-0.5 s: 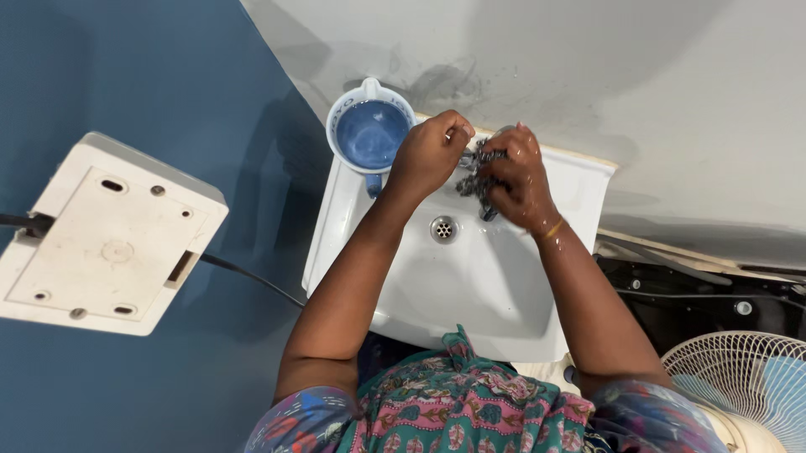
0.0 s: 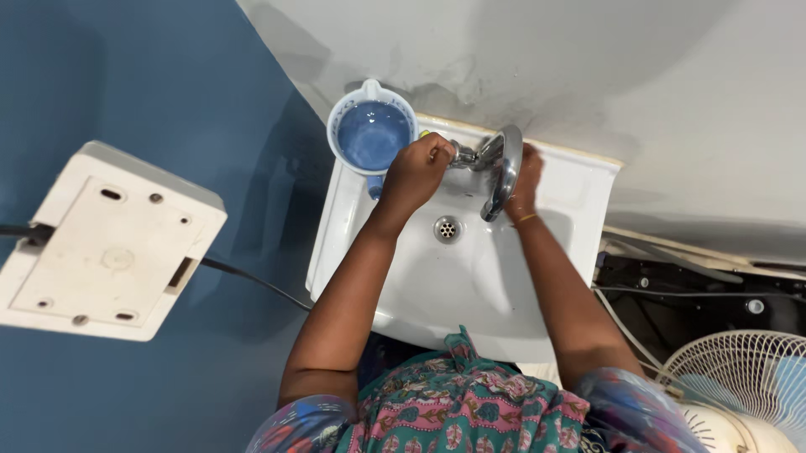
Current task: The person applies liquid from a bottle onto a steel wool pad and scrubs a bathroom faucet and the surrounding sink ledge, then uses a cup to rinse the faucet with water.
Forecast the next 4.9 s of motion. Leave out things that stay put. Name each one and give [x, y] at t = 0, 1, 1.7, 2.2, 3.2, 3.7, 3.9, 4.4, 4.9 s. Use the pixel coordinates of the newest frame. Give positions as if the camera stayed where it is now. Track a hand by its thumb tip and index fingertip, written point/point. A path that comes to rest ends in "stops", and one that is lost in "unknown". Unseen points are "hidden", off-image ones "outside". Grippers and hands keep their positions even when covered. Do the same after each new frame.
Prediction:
blue plastic measuring cup: [373, 131] [373, 131] [371, 135] [370, 145] [369, 193] [417, 238] [443, 250] [499, 235] [538, 188]
steel wool pad: [520, 175] [568, 176] [522, 180] [522, 180] [529, 172] [532, 167] [541, 172] [552, 176] [571, 230]
left hand: [446, 149]/[450, 156] [450, 201]/[436, 188] [352, 150]/[305, 138] [338, 167]/[327, 148] [330, 209]/[329, 183] [377, 242]/[372, 218] [401, 249]/[399, 221] [452, 232]/[449, 207] [500, 197]/[497, 179]
right hand: [503, 160]/[519, 147] [552, 186]/[562, 168] [431, 211]/[430, 197] [467, 199]/[470, 186] [512, 152]/[528, 142] [523, 185]/[535, 163] [531, 186]/[537, 178] [555, 194]/[555, 172] [579, 217]/[574, 212]

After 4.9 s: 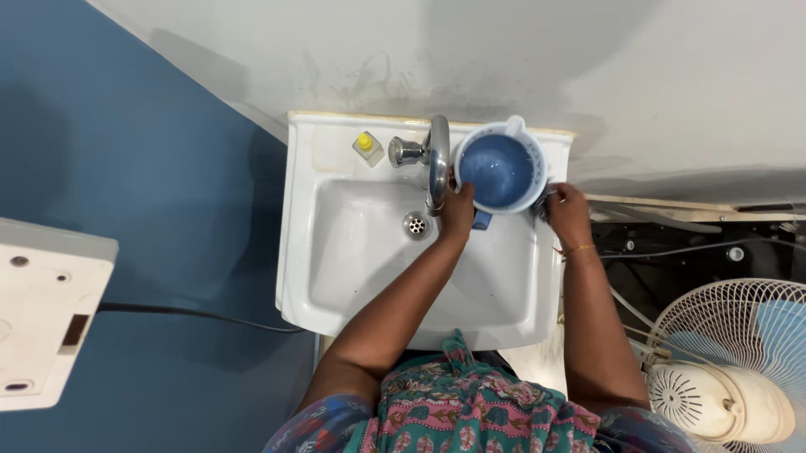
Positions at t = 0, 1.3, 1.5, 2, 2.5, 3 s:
blue plastic measuring cup: [500, 167] [494, 141] stops
steel wool pad: [545, 204] [412, 186] [420, 145] [400, 109] [402, 95] [404, 94]
left hand: [471, 183]/[465, 165] [389, 176]/[393, 167] [398, 133]/[405, 127] [392, 118]/[391, 95] [401, 156]/[368, 120] [396, 158]/[360, 125]
right hand: [554, 190]/[549, 185] [505, 49]/[504, 77] [405, 68]/[402, 91] [411, 115]/[413, 103] [418, 110]/[420, 94] [422, 108]/[422, 94]

